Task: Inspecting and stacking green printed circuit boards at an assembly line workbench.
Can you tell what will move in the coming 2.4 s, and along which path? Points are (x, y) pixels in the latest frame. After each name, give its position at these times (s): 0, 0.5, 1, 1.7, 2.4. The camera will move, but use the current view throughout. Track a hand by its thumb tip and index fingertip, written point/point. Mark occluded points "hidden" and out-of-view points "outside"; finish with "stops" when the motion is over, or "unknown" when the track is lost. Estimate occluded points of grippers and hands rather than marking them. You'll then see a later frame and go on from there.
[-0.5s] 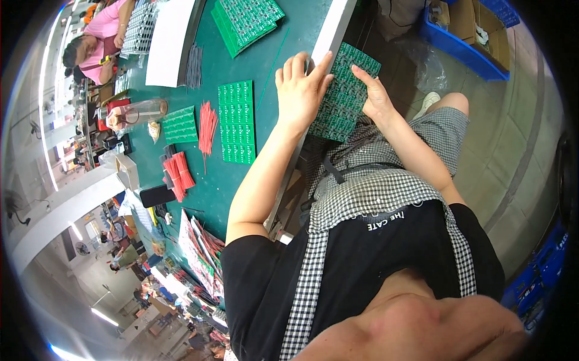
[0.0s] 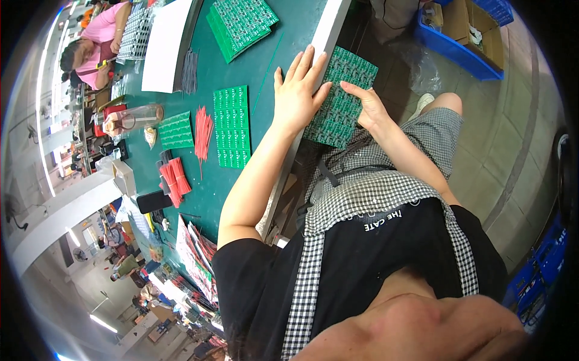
green printed circuit board panel: (340, 97) (336, 94) (335, 90) (367, 113) (260, 106)
left hand: (329, 84)/(322, 54) (331, 86)/(325, 54) (324, 79)/(323, 54) (349, 102)/(352, 114) (286, 148)/(253, 123)
right hand: (343, 84)/(341, 74) (338, 81)/(330, 70) (343, 77)/(331, 66) (378, 87)/(363, 78) (273, 82)/(268, 82)

